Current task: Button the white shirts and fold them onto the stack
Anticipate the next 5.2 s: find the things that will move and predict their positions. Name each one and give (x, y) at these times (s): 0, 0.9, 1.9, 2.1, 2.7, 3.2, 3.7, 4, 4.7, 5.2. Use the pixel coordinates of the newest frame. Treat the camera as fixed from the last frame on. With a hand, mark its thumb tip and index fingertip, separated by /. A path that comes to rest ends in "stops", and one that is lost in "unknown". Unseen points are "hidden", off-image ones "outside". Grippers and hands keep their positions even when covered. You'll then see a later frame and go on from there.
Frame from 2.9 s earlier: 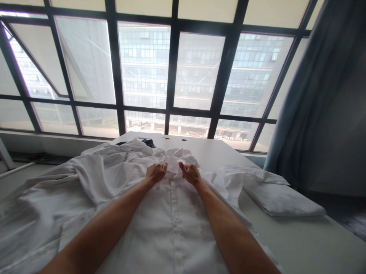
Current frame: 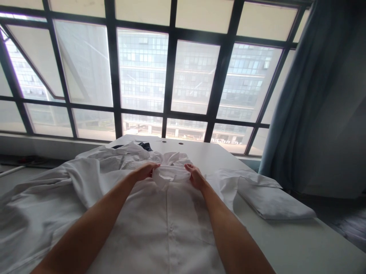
left hand: (163, 165)/(161, 169) (160, 169)/(163, 160) (162, 161)/(159, 156) (163, 163)/(160, 157) (160, 167)/(166, 169) (164, 170)/(161, 172) (158, 176)/(160, 175) (156, 168)/(160, 165) (177, 179)/(176, 177) (173, 176)/(175, 175)
right hand: (184, 165)/(183, 166) (184, 167)/(184, 169) (166, 177)/(167, 180) (165, 181)/(167, 180) (160, 180)/(167, 182) (180, 166)/(180, 164) (186, 168)/(184, 170) (187, 167)/(186, 170) (183, 167)/(185, 163) (183, 163)/(184, 164)

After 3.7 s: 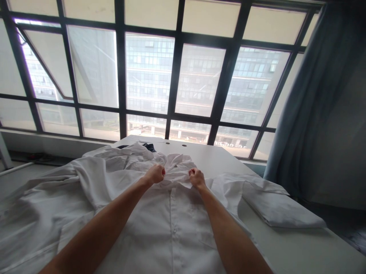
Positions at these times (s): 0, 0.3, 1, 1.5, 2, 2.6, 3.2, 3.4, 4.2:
white button-up shirt: (174, 221) (174, 221) (174, 223) (174, 222) (174, 222) (174, 222) (173, 220) (174, 214) (174, 248)
left hand: (162, 177)/(164, 176) (160, 169)/(164, 166) (181, 180)/(180, 178) (177, 178)/(179, 177) (178, 170)/(176, 174) (168, 168)/(162, 167) (154, 164)/(150, 165) (156, 156)/(149, 158) (145, 210)/(144, 195)
right hand: (190, 171)/(188, 173) (191, 169)/(189, 172) (187, 169)/(189, 165) (187, 165)/(188, 166) (188, 164)/(185, 164) (192, 165)/(189, 167) (199, 169)/(202, 170) (201, 164)/(206, 162) (192, 211)/(196, 200)

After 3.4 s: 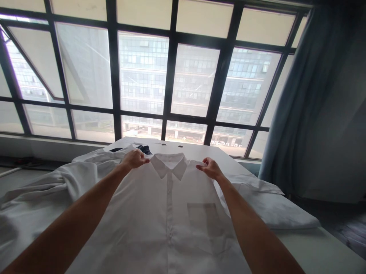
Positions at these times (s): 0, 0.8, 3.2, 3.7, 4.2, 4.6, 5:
white button-up shirt: (170, 221) (170, 258) (164, 273) (164, 245) (162, 233) (161, 236) (161, 257)
left hand: (150, 160)/(143, 162) (138, 219)/(138, 202) (109, 201)/(121, 199) (141, 173)/(136, 175) (138, 166)/(133, 171) (138, 162)/(133, 166) (143, 188)/(141, 179)
right hand: (197, 166)/(202, 164) (188, 218)/(192, 204) outside outside outside/(205, 254) outside outside/(179, 266)

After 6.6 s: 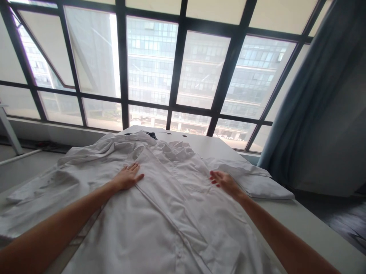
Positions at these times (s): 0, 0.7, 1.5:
white button-up shirt: (166, 207) (167, 201) (169, 217)
left hand: (143, 176)/(140, 168) (143, 175)/(141, 168) (173, 178)/(174, 173)
right hand: (210, 172)/(208, 176) (237, 141)/(241, 139) (191, 214)/(183, 203)

